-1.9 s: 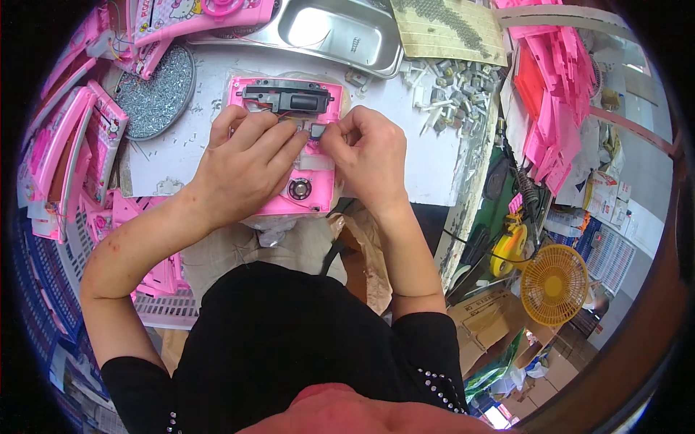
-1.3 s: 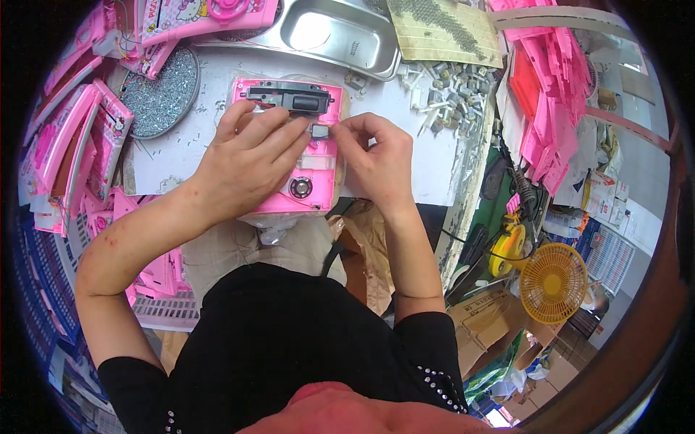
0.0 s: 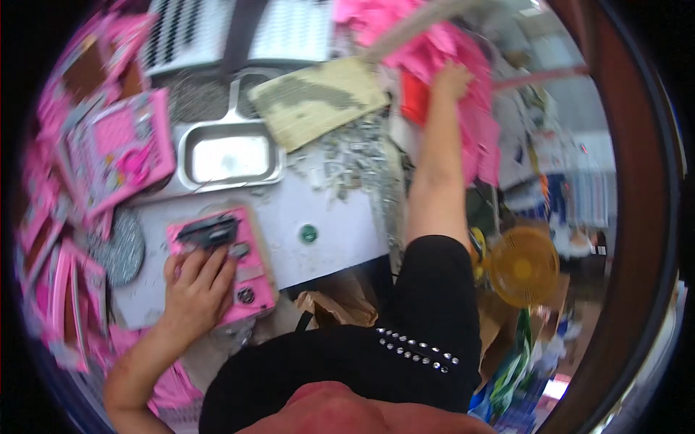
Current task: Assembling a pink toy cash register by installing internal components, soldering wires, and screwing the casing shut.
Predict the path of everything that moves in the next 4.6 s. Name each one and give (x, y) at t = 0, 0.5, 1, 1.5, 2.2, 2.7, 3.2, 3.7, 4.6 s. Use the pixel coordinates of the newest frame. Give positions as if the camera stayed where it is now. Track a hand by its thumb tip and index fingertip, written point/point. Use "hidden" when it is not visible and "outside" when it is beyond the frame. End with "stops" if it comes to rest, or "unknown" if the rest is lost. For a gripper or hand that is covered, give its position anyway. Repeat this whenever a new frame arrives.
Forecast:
pink plastic back cover: hidden (469, 65) (390, 193) (349, 188) (335, 193) (358, 210) (243, 220) (119, 229) (112, 252)
left hand: (226, 282)/(230, 260) (204, 282)/(208, 262) (234, 274)/(236, 257) (238, 274)/(243, 245) (237, 271)/(244, 242) (211, 279)/(212, 255) (202, 252)/(190, 207) (114, 276)/(101, 251) (112, 297)/(100, 277)
right hand: (448, 71)/(453, 75) (495, 67)/(496, 74) (452, 214)/(448, 207) (423, 204)/(418, 194) (410, 209)/(404, 197) (434, 224)/(426, 212) (344, 173)/(325, 157) (251, 236)/(257, 231) (277, 230)/(277, 227)

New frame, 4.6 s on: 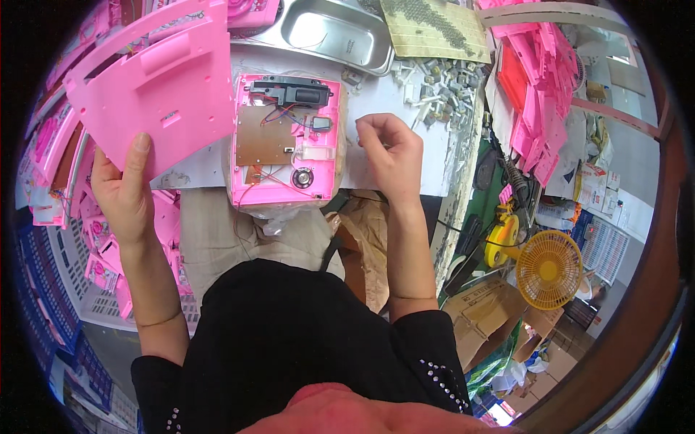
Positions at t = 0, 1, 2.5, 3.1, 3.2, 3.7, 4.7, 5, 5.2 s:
pink plastic back cover: (157, 89) (219, 55) (396, 98) (409, 106) (403, 105) (395, 107) (409, 92) (380, 95) (330, 71)
left hand: (136, 139)/(129, 116) (174, 96)/(180, 65) (293, 116)/(293, 109) (293, 129)/(297, 122) (295, 131)/(297, 123) (292, 133)/(296, 118) (278, 127)/(285, 118) (264, 118)/(263, 69) (284, 84)/(265, 3)
right hand: (359, 125)/(358, 124) (356, 124)/(375, 79) (438, 155)/(438, 120) (445, 160)/(446, 129) (443, 160)/(445, 128) (437, 159)/(437, 127) (447, 151)/(451, 120) (420, 150)/(428, 115) (386, 123)/(405, 78)

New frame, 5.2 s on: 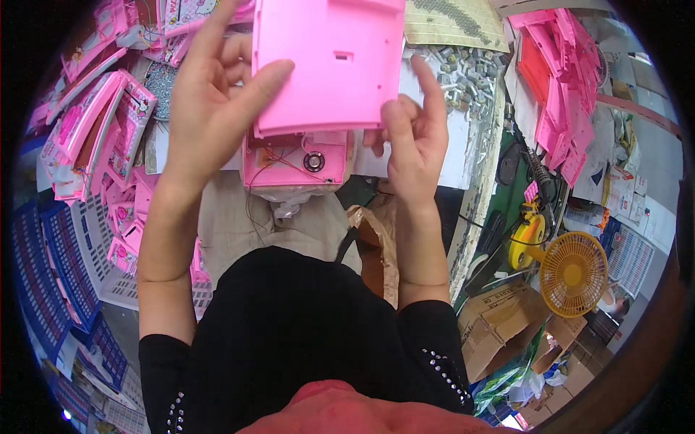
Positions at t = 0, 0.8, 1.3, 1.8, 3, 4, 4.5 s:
pink plastic back cover: (328, 54) (300, 119) (296, 123) (292, 122) (298, 122) (286, 123) (286, 123)
left hand: (282, 68)/outside (264, 135)/(258, 90) (253, 137)/(243, 109) (206, 108)/(205, 101) (223, 83)/(217, 90) (212, 82)/(202, 95) (208, 139)/(202, 137)
right hand: (389, 103)/(408, 60) (332, 170)/(350, 127) (324, 172)/(337, 120) (310, 130)/(316, 108) (344, 71)/(341, 63) (262, 53)/(262, 43) (192, 84)/(198, 83)

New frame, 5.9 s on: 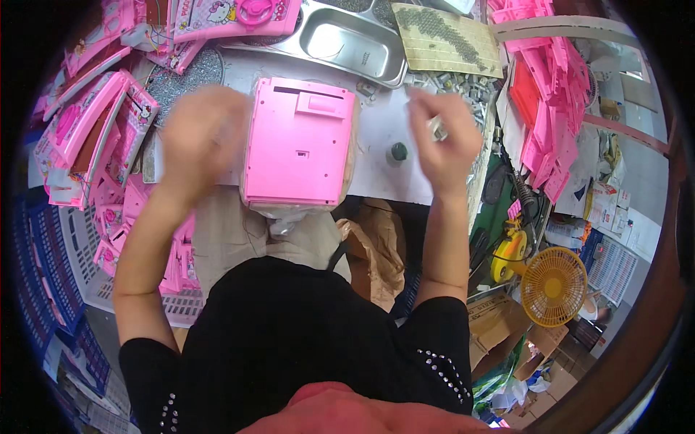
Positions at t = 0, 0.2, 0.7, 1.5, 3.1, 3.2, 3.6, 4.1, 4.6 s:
gray electric screwdriver: hidden hidden (475, 12) (446, 160) (449, 203) (458, 201) (479, 211) (506, 242) (499, 232)
left hand: (243, 119)/(241, 103) (189, 93)/(182, 92) (226, 112)/(219, 109) (217, 110)/(214, 102) (304, 176)/(306, 168) (304, 176)/(306, 168) (317, 194)/(308, 184) (320, 198)/(310, 196) (328, 209)/(317, 200)
right hand: (408, 107)/(412, 94) outside (351, 15)/outside (351, 168)/(357, 94) (342, 202)/(350, 180) (353, 204)/(359, 173) (405, 224)/(414, 168) (454, 271)/(470, 202) (430, 245)/(432, 176)

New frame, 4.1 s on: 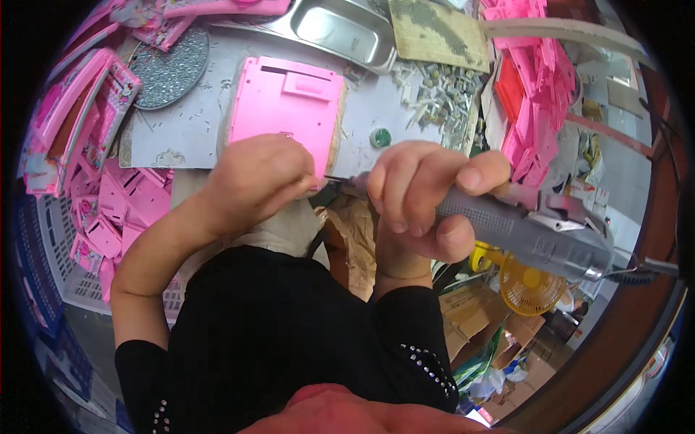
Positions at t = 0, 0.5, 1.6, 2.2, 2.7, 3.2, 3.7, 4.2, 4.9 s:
gray electric screwdriver: (500, 225) (496, 214) (411, 251) (428, 237) (442, 146) (449, 48) (486, 74) (376, 65) outside
left hand: (304, 181)/(294, 179) (311, 193)/(302, 182) (289, 158)/(291, 147) (288, 157)/(295, 143) (290, 162)/(291, 151) (291, 167)/(288, 158) (282, 157)/(282, 145) (252, 136)/(245, 121) (193, 67)/(183, 68)
right hand: (452, 251)/(468, 182) (429, 224)/(429, 155) (333, 215)/(349, 205) (336, 218)/(353, 204) (336, 129)/(358, 118) (365, 45)/(380, 39) (400, 85)/(399, 39) (262, 108)/(284, 64) (242, 34)/(255, 19)

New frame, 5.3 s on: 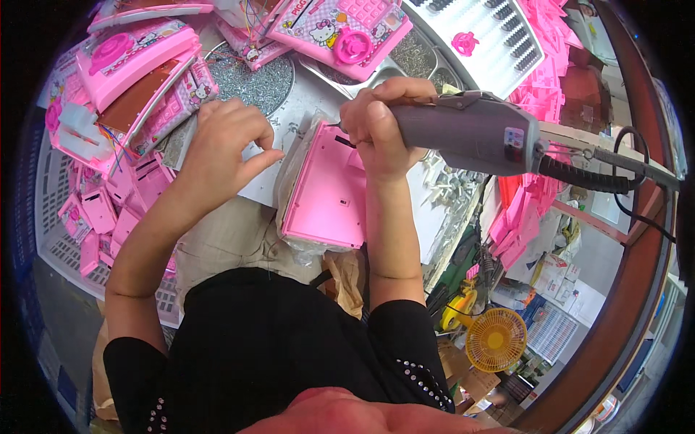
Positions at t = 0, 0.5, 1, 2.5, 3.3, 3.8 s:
gray electric screwdriver: (451, 130) (474, 160) (494, 177) (448, 128) (434, 108) (430, 138)
left hand: (276, 152)/(259, 146) (323, 144)/(320, 134) (317, 157)/(302, 160) (302, 209)/(292, 207) (305, 215)/(293, 214) (308, 215)/(297, 215)
right hand: (368, 103)/(382, 87) (397, 137)/(407, 117) (436, 165)/(437, 134) (369, 101)/(382, 85) (350, 88)/(365, 81) (337, 123)/(357, 110)

